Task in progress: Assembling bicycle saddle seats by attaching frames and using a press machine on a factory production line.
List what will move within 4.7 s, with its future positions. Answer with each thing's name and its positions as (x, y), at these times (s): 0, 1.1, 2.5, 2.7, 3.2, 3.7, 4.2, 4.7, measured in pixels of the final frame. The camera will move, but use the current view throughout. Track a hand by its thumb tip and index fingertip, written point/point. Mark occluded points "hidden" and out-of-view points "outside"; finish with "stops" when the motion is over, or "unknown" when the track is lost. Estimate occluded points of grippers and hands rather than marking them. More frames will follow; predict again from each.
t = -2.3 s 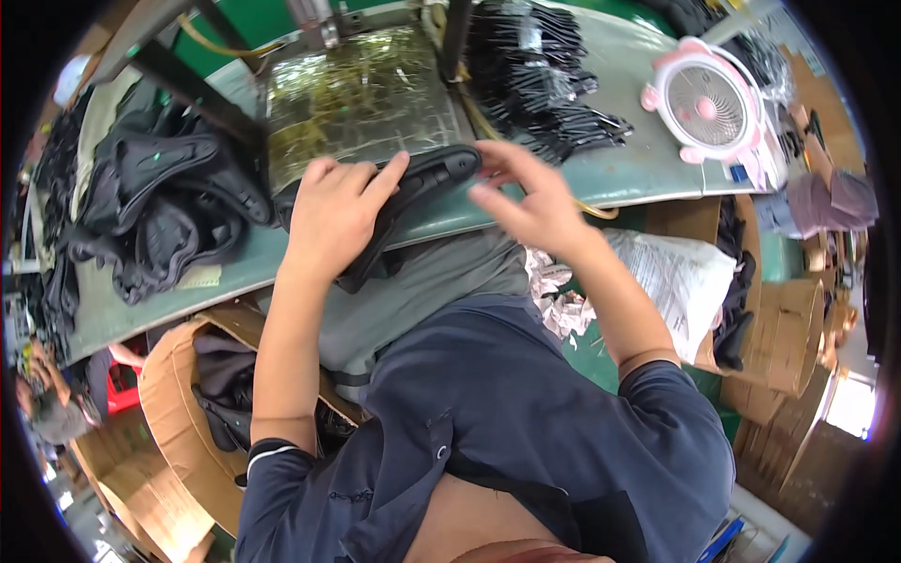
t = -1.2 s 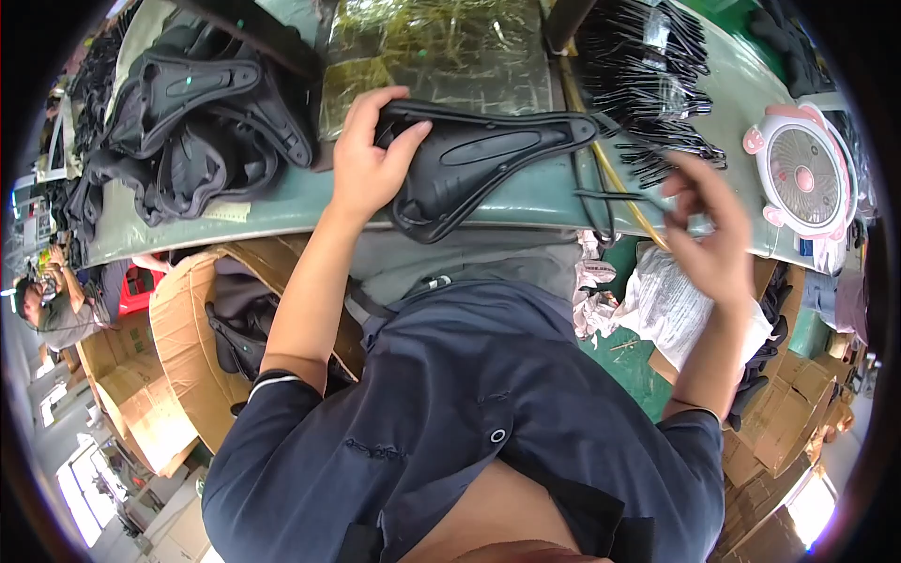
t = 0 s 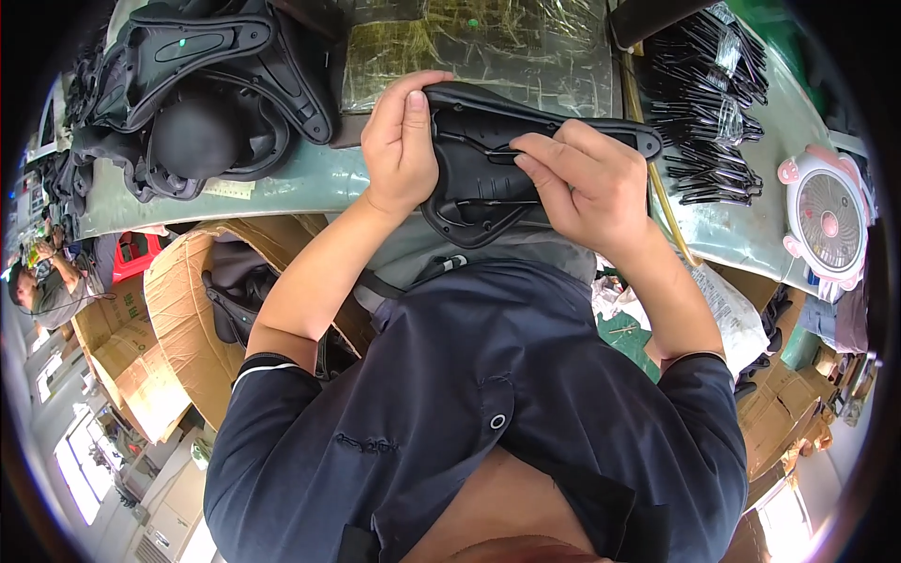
black bicycle saddle: (493, 155) (479, 38) hidden hidden hidden hidden hidden hidden
black bicycle saddle with green sticker: (169, 53) (169, 53) (167, 35) (193, 41) (310, 87) (516, 140) (510, 149) (505, 147)
black metal saddle rail: (514, 176) (489, 18) hidden hidden hidden hidden hidden hidden
black metal saddle rail: hidden hidden hidden hidden (722, 184) (756, 211) (531, 176) (520, 174)
left hand: (414, 92)/(435, 78) (468, 56)/(445, 47) (216, 65)/(243, 4) (174, 77)/(201, 10) (286, 122)/(330, 18) (501, 110)/(506, 56) (425, 86)/(433, 71) (402, 87)/(421, 72)
right hand: (521, 160)/(520, 145) (505, 55)/(520, 19) (811, 138)/(803, 127) (790, 132)/(791, 116) (753, 216)/(748, 170) (737, 242)/(765, 203) (555, 171)/(551, 150) (539, 160)/(537, 142)

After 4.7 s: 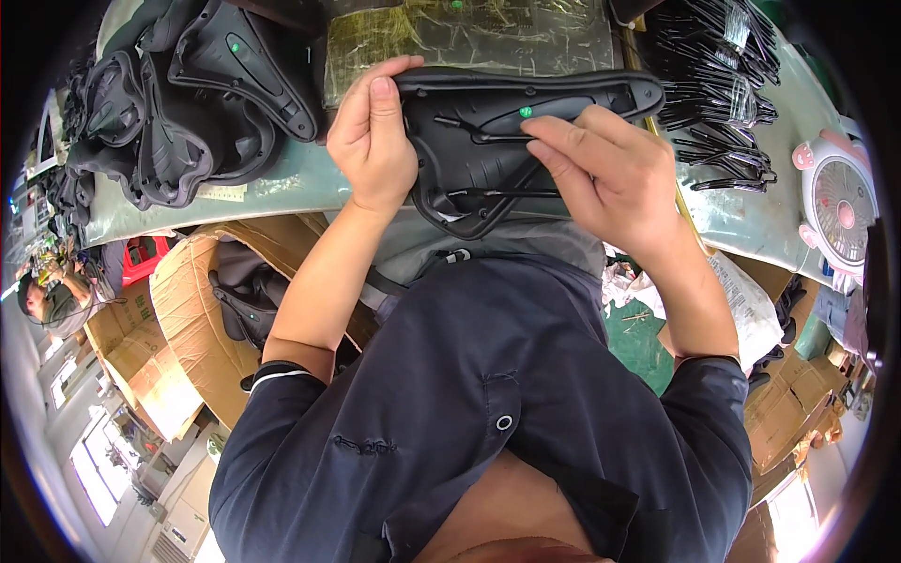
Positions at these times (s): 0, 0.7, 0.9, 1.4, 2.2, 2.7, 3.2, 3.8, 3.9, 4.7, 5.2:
black bicycle saddle with green sticker: (500, 134) (506, 130) (468, 47) outside (654, 203) hidden hidden hidden hidden hidden hidden
black bicycle saddle with green sticker: (237, 59) (237, 59) (237, 59) (237, 59) (237, 59) (237, 59) (243, 64) (306, 67) (407, 84) (459, 150) (454, 154)
black metal saddle rail: (514, 163) (497, 103) (466, 13) outside hidden hidden hidden hidden hidden hidden hidden
black metal saddle rail: hidden hidden hidden hidden hidden hidden (724, 160) (771, 170) (759, 165) (489, 159) (469, 167)
left hand: (383, 77)/(403, 60) (444, 110)/(435, 69) (436, 72)/(409, 52) outside (517, 125)/(522, 78) (286, 105)/(310, 66) (377, 117)/(401, 99) (340, 100)/(358, 30) (422, 125)/(454, 50) (373, 74)/(389, 59) (356, 73)/(381, 62)
right hand: (535, 147)/(531, 127) (511, 87)/(502, 53) (494, 59)/outside outside (675, 120)/(681, 70) unknown

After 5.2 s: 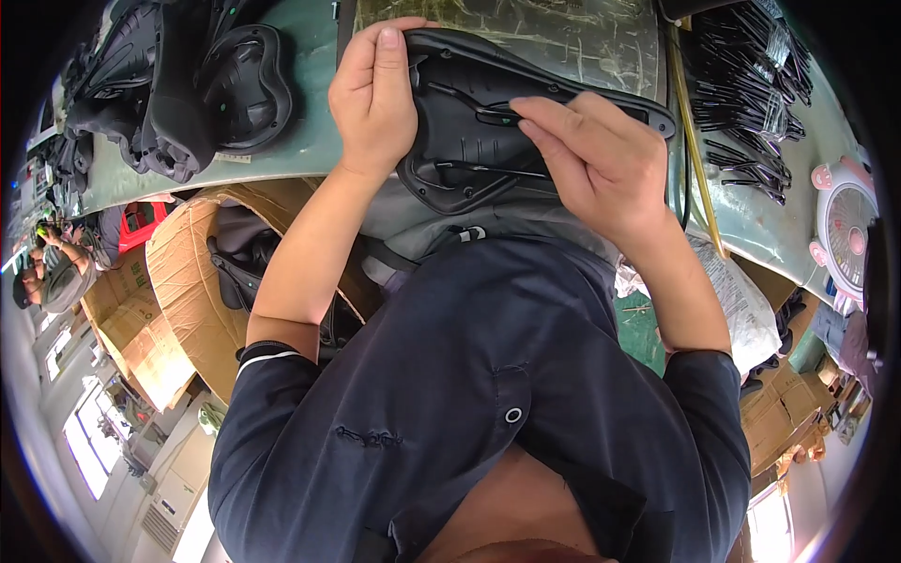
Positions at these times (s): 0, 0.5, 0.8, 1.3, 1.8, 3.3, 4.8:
black bicycle saddle with green sticker: (486, 127) (489, 116) (481, 117) (503, 172) (493, 167) (542, 54) hidden
black bicycle saddle: (176, 106) (176, 106) (176, 106) (176, 106) (176, 106) (176, 106) (529, 79)
black metal saddle rail: (507, 141) (495, 124) (500, 120) (505, 146) (492, 146) hidden hidden
left hand: (391, 31)/(418, 23) (396, 28)/(422, 23) (404, 35)/(423, 23) (485, 133)/(453, 120) (475, 126)/(448, 119) (493, 33)/outside (482, 156)/(490, 112)
right hand: (528, 127)/(522, 104) (511, 105)/(502, 88) (497, 98)/(487, 83) (495, 130)/(491, 79) (493, 130)/(493, 88) (625, 66)/outside (781, 202)/(786, 169)

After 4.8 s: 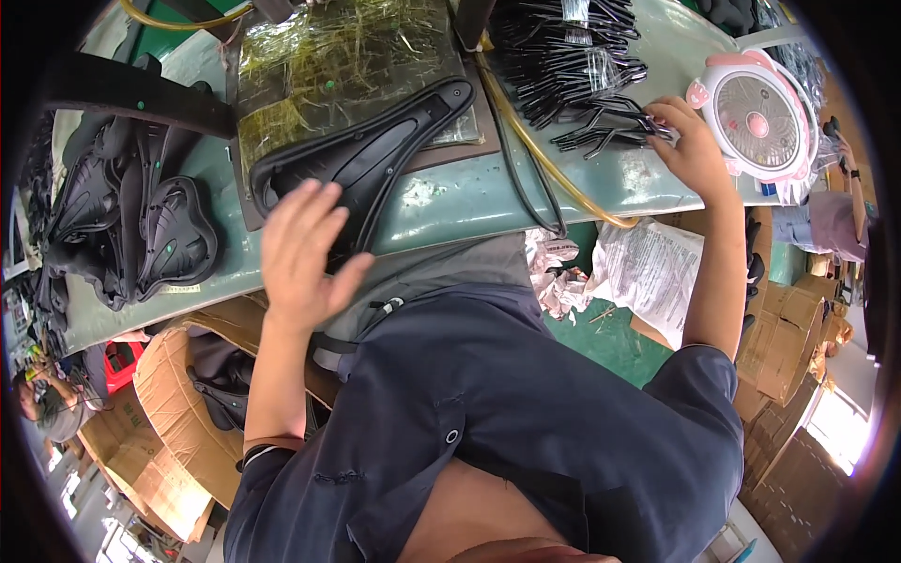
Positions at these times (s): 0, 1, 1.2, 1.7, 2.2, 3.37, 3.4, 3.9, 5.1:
black bicycle saddle: (352, 169) (352, 177) (358, 184) (390, 195) (391, 200) (393, 215) (392, 216) (395, 218) (332, 91)
black metal saddle rail: (619, 120) (648, 115) (694, 137) (419, 201) (402, 211) (386, 222) (384, 223) (392, 211) (325, 55)
left hand: (350, 239)/(336, 205) (305, 166)/(279, 143) (306, 169)/(285, 147) (291, 164)/(303, 145) (283, 164)/(303, 148) (305, 167)/(322, 157) (305, 167)/(322, 157) (357, 194)/(344, 168) (312, 72)/(267, 61)
right hand: (656, 142)/(645, 110) (683, 157)/(678, 146) (701, 195)/(707, 128) (477, 234)/(429, 168) (419, 203)/(405, 178) (401, 206)/(390, 194) (397, 206)/(387, 196) (379, 190)/(366, 178) (320, 79)/(375, 21)

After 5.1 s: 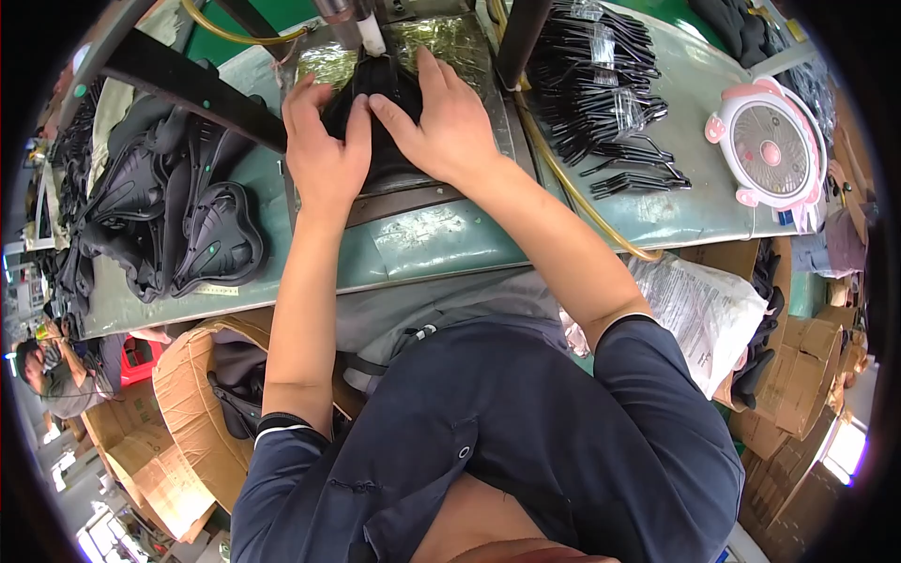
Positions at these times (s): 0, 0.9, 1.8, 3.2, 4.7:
black bicycle saddle: (383, 120) (687, 18) hidden hidden hidden
black bicycle saddle with green sticker: (221, 239) (221, 239) (393, 221) (400, 222) (374, 113)
black metal saddle rail: hidden hidden (642, 170) (400, 226) (375, 82)
left hand: (367, 100)/(326, 85) (201, 272)/(206, 292) (365, 196)/(364, 171) (310, 179)/(324, 164) (363, 109)/(337, 96)
right hand: (375, 107)/(425, 57) (683, 34)/(666, 36) (693, 193)/(680, 163) (406, 208)/(396, 198) (373, 99)/(417, 48)

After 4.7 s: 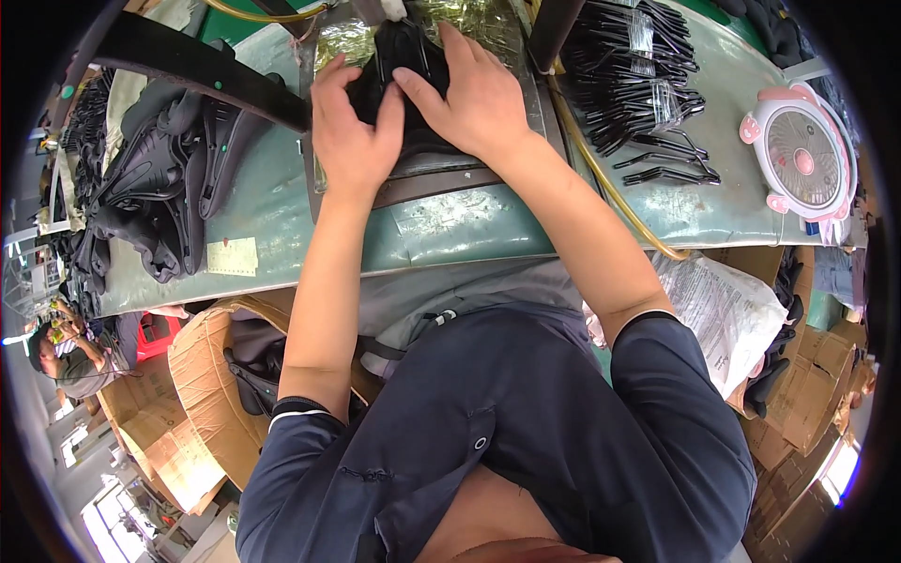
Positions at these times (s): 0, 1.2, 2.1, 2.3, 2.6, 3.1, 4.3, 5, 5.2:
black bicycle saddle with green sticker: (225, 152) (239, 149) (287, 246) (351, 227) (426, 202) (411, 223) (413, 226) (406, 229) (405, 229)
black metal saddle rail: hidden hidden (690, 166) (713, 178) (583, 157) (444, 216) (444, 228) (424, 229) (420, 228)
left hand: (388, 87)/(360, 73) (238, 182)/(216, 174) (248, 220)/(265, 196) (281, 222)/(289, 193) (361, 178)/(374, 147) (337, 177)/(347, 160) (335, 176)/(354, 164) stops
right hand: (399, 76)/(446, 25) (697, 80)/(687, 59) (729, 186)/(719, 148) (736, 215)/(735, 167) (603, 204)/(596, 138) (468, 225)/(454, 181) (465, 211)/(453, 197) (433, 209)/(428, 197) (433, 209)/(430, 198)

